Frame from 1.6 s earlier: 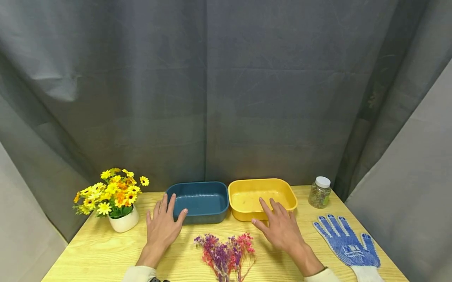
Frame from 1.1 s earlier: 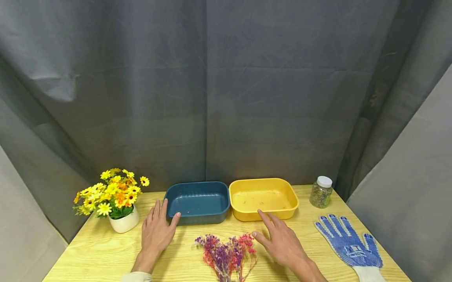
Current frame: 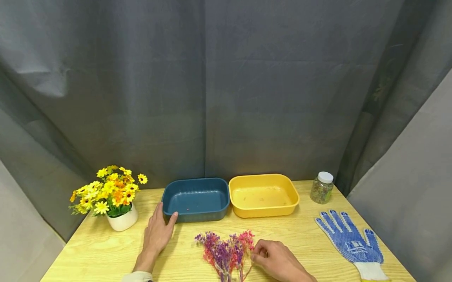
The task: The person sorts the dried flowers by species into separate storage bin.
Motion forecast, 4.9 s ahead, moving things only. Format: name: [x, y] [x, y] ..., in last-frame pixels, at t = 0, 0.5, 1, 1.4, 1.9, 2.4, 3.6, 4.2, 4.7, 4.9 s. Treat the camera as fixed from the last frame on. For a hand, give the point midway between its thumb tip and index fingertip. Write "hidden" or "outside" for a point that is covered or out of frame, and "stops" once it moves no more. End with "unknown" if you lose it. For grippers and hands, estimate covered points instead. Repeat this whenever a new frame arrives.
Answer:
small purple dried flower sprig: hidden hidden [239, 252] [239, 254] [240, 252] [240, 249] [242, 244] [246, 225] [239, 202] [235, 195]
right hand: [258, 254] [252, 260] [245, 263] [246, 267] [248, 262] [249, 253] [249, 248] [249, 234] [244, 212] [241, 204]

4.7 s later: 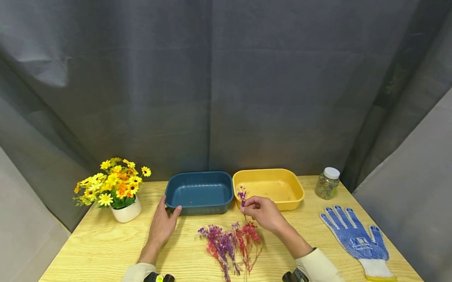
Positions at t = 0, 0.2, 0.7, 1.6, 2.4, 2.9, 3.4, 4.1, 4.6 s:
small purple dried flower sprig: [243, 197] [239, 190] [234, 183] [210, 194] stops
right hand: [248, 207] [245, 199] [239, 192] [236, 184] [240, 205] [240, 220] [240, 237] [244, 250] [240, 251]

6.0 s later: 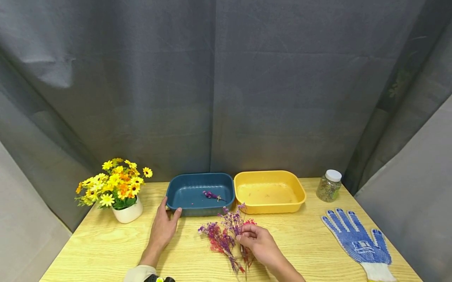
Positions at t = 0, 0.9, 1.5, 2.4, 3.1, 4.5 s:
bushy purple dried flower sprig: [234, 222] [235, 198] [227, 182] [220, 193] stops
right hand: [244, 233] [243, 207] [237, 190] [235, 190] [235, 212] [234, 244]

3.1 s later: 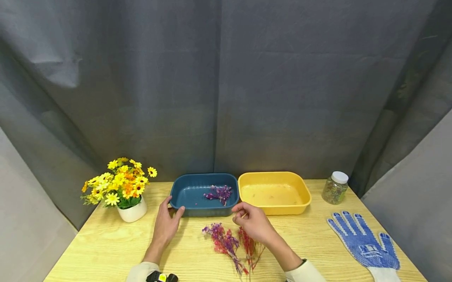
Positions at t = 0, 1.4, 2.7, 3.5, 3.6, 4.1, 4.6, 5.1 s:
long purple dried flower sprig: [225, 239] [223, 239] [223, 232] [229, 211] [229, 206] [232, 188] [226, 175] [218, 189]
right hand: [239, 213] [238, 245] [241, 243] [242, 229] [243, 226] [243, 206] [237, 190] [235, 188]

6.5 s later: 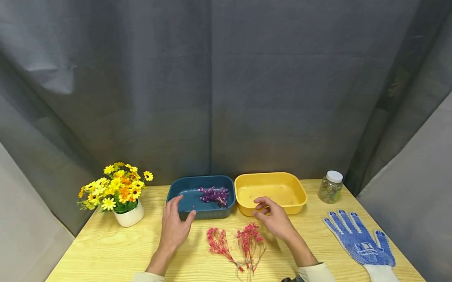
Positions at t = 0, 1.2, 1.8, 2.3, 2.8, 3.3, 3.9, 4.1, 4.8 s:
pink dried flower sprig: [219, 243] [219, 243] [223, 242] [224, 235] [224, 235] [223, 234] [229, 221] [230, 215] [241, 198]
left hand: [197, 202] [228, 224] [232, 235] [232, 247] [230, 245] [226, 241] [231, 226] [232, 221] [243, 205]
right hand: [259, 206] [301, 197] [306, 198] stops

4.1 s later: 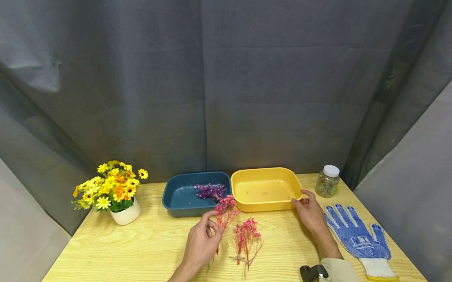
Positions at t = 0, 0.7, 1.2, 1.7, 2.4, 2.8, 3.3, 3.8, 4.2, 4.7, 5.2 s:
pink dried flower sprig: [225, 212] [237, 195] [243, 187] [247, 178] [250, 189] stops
left hand: [228, 218] [239, 201] [245, 190] [249, 181] [249, 177] [253, 183] [252, 199] [248, 210] [245, 219] [245, 229] [243, 238]

